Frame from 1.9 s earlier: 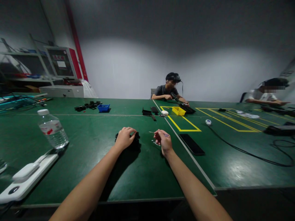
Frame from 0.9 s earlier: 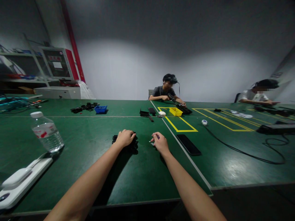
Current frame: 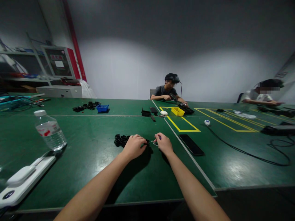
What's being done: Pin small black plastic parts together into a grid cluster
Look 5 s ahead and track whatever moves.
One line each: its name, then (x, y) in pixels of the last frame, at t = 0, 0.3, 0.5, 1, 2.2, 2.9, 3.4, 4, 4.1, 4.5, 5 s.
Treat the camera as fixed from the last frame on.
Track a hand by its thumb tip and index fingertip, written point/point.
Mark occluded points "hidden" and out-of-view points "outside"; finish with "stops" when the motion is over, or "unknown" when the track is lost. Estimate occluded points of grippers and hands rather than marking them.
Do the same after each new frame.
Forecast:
small silver screw: hidden hidden hidden hidden (152, 141) (148, 143) (148, 141) (145, 136) (145, 136) (146, 137) (144, 135)
left hand: (146, 146)/(147, 145) (147, 149)/(148, 148) (147, 149)/(148, 149) (147, 149)/(149, 149) (147, 145)/(148, 144) (149, 145)/(150, 143) (146, 140)/(147, 140) (143, 138)/(143, 136) (143, 138)/(144, 137) (145, 138)/(145, 138) (142, 135)/(143, 133)
right hand: (156, 135)/(154, 138) (154, 140)/(155, 140) (155, 143)/(156, 142) (155, 143)/(155, 141) (151, 138)/(155, 138) (147, 143)/(152, 141) (152, 133)/(152, 138) (156, 131)/(157, 137) (155, 131)/(157, 137) (155, 132)/(157, 138) (151, 136)/(153, 138)

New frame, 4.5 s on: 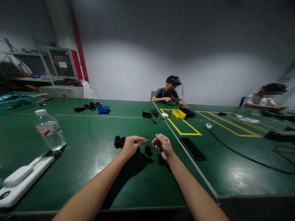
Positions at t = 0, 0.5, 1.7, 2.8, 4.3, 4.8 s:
small black plastic part: (148, 150) (148, 150) (148, 150) (148, 150) (140, 141) (139, 141)
left hand: (146, 141)/(146, 140) (142, 137)/(144, 135) (141, 137)/(143, 134) (141, 138)/(144, 135) (140, 145)/(143, 138) (141, 144)/(144, 137)
right hand: (155, 134)/(158, 141) (151, 138)/(154, 141) (150, 139)/(153, 141) (148, 142)/(151, 142) (156, 134)/(156, 138) (152, 137)/(152, 142)

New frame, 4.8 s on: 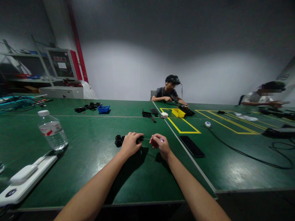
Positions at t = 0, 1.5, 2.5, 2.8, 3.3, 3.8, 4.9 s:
right hand: (152, 136)/(152, 141) (147, 140)/(147, 141) (147, 141)/(147, 141) (149, 139)/(149, 139) (148, 140)/(147, 140) (147, 141)/(147, 141) (155, 136)/(154, 135)

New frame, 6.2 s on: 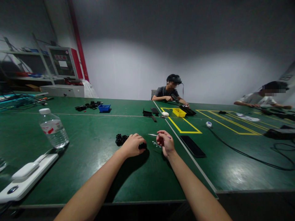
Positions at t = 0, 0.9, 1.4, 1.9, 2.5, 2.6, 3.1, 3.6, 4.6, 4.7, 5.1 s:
left hand: (144, 151)/(146, 145) (145, 153)/(147, 148) (145, 152)/(145, 148) (143, 149)/(142, 148) (144, 149)/(142, 147) (144, 144)/(142, 142) (114, 133)/(118, 134) (114, 137)/(119, 137) (115, 134)/(118, 134) stops

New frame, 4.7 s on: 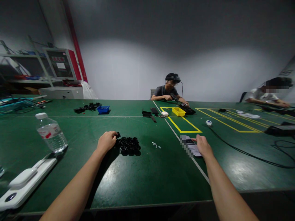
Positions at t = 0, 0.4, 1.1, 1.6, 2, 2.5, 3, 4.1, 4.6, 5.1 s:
small purple-handled screwdriver: hidden hidden hidden (175, 132) (162, 135) (160, 137) (159, 137) (181, 128) (183, 131) (182, 131)
small black plastic part: (118, 135) (118, 134) (129, 136) (133, 129) (137, 135) (143, 148) (146, 151) stops
left hand: (114, 137)/(118, 136) (115, 136)/(118, 135) (133, 137)/(132, 136) (133, 132)/(134, 127) (138, 138)/(139, 133) (144, 152)/(147, 147) (148, 156)/(150, 149) stops
right hand: (198, 135)/(194, 139) (196, 135)/(193, 139) (188, 133)/(189, 136) (170, 134)/(172, 134) (159, 136)/(160, 136) (156, 138)/(157, 138) (155, 139)/(157, 138) (168, 134)/(173, 131) stops

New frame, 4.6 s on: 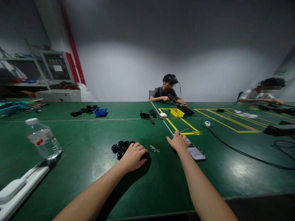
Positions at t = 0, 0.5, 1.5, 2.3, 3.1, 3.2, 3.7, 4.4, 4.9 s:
small purple-handled screwdriver: (181, 133) (180, 133) (157, 141) (157, 140) (157, 140) (157, 140) (155, 141) (154, 143) (153, 143)
small silver screw: hidden hidden (151, 146) (151, 147) (151, 146) (152, 146) (147, 145) (147, 146) (145, 146)
left hand: (147, 160)/(149, 154) (147, 160)/(149, 154) (148, 160)/(149, 153) (150, 159)/(150, 151) (146, 144)/(146, 141) (145, 144)/(146, 140) (144, 148)/(145, 142) (146, 148)/(147, 146) (144, 146)/(145, 147)
right hand: (168, 136)/(174, 134) (167, 137)/(172, 134) (152, 150)/(155, 145) (154, 147)/(155, 144) (154, 148)/(155, 144) (154, 147)/(155, 144) (147, 144)/(152, 142) (143, 147)/(149, 144) (144, 147)/(149, 144)

